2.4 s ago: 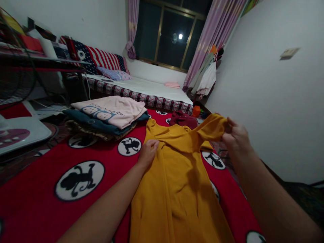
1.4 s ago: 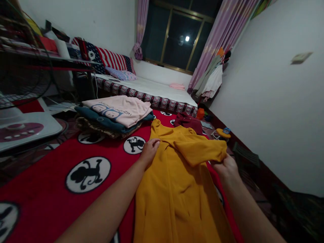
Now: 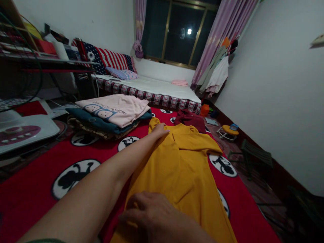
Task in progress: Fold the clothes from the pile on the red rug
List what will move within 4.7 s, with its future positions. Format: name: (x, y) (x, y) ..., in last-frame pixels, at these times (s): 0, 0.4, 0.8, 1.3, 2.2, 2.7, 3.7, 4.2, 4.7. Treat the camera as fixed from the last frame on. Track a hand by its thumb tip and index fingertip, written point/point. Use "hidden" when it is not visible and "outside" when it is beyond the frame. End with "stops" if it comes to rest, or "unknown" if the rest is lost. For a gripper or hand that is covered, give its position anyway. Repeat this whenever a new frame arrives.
mustard yellow long-sleeved top: (177, 175) (177, 171) (174, 170) (176, 163) (177, 183) (175, 185) (173, 186) (168, 183) (173, 180)
left hand: (169, 129)/(167, 126) (166, 123)/(166, 121) (158, 130)/(158, 129) unknown
right hand: outside/(123, 219) (165, 221)/(166, 219) (177, 223)/(178, 222) (158, 178)/(154, 171) outside/(192, 241) outside/(157, 226) (171, 177)/(173, 181) (168, 189)/(163, 179) (176, 158)/(174, 157)

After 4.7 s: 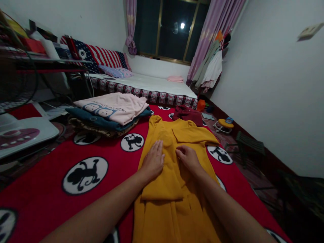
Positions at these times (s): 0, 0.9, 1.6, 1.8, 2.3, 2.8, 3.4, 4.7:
mustard yellow long-sleeved top: (175, 170) (172, 169) (173, 160) (173, 160) (177, 164) (174, 166) (175, 168) (168, 165)
left hand: (163, 154)/(162, 142) (164, 155)/(163, 143) (165, 156)/(165, 145) (166, 155)/(165, 145) (166, 155)/(166, 145) (162, 151)/(168, 148) (155, 146)/(162, 141) (164, 135)/(167, 132)
right hand: (177, 151)/(175, 150) (178, 145)/(178, 146) (155, 136)/(155, 130) (155, 130)/(156, 124) (184, 139)/(184, 134) unknown

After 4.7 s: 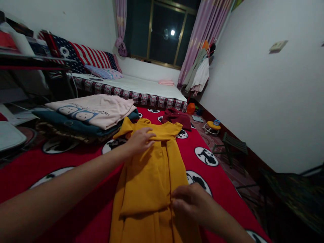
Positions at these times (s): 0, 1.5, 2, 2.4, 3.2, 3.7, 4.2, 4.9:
mustard yellow long-sleeved top: (153, 172) (154, 161) (152, 163) (154, 176) (151, 176) (150, 172) (153, 172) (153, 178)
left hand: (151, 139)/(154, 136) (147, 126)/(145, 124) (160, 139)/(161, 132) (156, 148)/(161, 137) (129, 159)/(126, 162) (122, 142)/(122, 135) (126, 96)/(128, 93) (115, 98)/(117, 92)
right hand: (177, 200)/(172, 202) (176, 123)/(174, 124) (167, 126)/(167, 121) (166, 135)/(168, 130) (140, 222)/(139, 203) (156, 180)/(156, 167) (174, 165)/(172, 160) (171, 165)/(171, 160)

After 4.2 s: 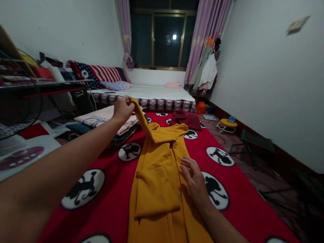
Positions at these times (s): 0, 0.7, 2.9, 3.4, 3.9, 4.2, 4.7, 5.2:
mustard yellow long-sleeved top: (163, 172) (163, 177) (165, 164) (170, 173) (165, 179) (165, 181) (165, 179) (166, 179)
left hand: (134, 104)/(136, 101) (125, 107)/(127, 102) (169, 154)/(174, 150) (161, 152)/(167, 147) (165, 151)/(168, 148) (173, 162)/(176, 161) (162, 156)/(165, 157) (164, 193)/(169, 191)

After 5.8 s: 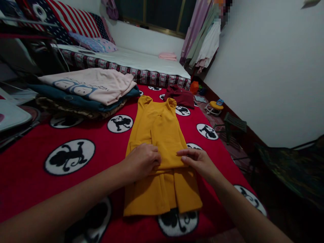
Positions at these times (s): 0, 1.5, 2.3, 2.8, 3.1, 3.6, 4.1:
left hand: (156, 161)/(157, 166) (136, 178)/(152, 160) (140, 146)/(147, 146) (133, 142)/(135, 145) (126, 138)/(128, 142) (118, 187)/(117, 207) (170, 142)/(172, 141)
right hand: (180, 158)/(176, 154) (171, 152)/(168, 152) (160, 153)/(157, 149) (155, 176)/(148, 167) (149, 177)/(144, 167) (174, 187)/(180, 186) (183, 182)/(180, 182)

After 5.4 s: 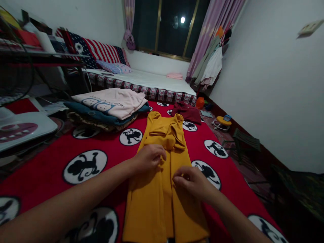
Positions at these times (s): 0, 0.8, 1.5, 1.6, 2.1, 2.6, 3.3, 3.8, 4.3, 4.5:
mustard yellow long-sleeved top: (165, 162) (164, 163) (164, 165) (164, 166) stops
left hand: (158, 158)/(166, 162) (152, 142)/(154, 130) (154, 143)/(161, 139) (148, 156)/(159, 157) (144, 183)/(157, 166) (141, 189)/(148, 155) (139, 223)/(154, 208) (144, 208)/(159, 188) (147, 169)/(152, 165) (147, 178)/(146, 171)
right hand: (176, 177)/(174, 180) (191, 118)/(189, 121) (177, 143)/(174, 126) (177, 152)/(167, 135) (167, 187)/(162, 175) (167, 187)/(169, 175) (170, 212)/(164, 215) (170, 185)/(177, 185) (167, 175)/(178, 169) (163, 179)/(167, 161)

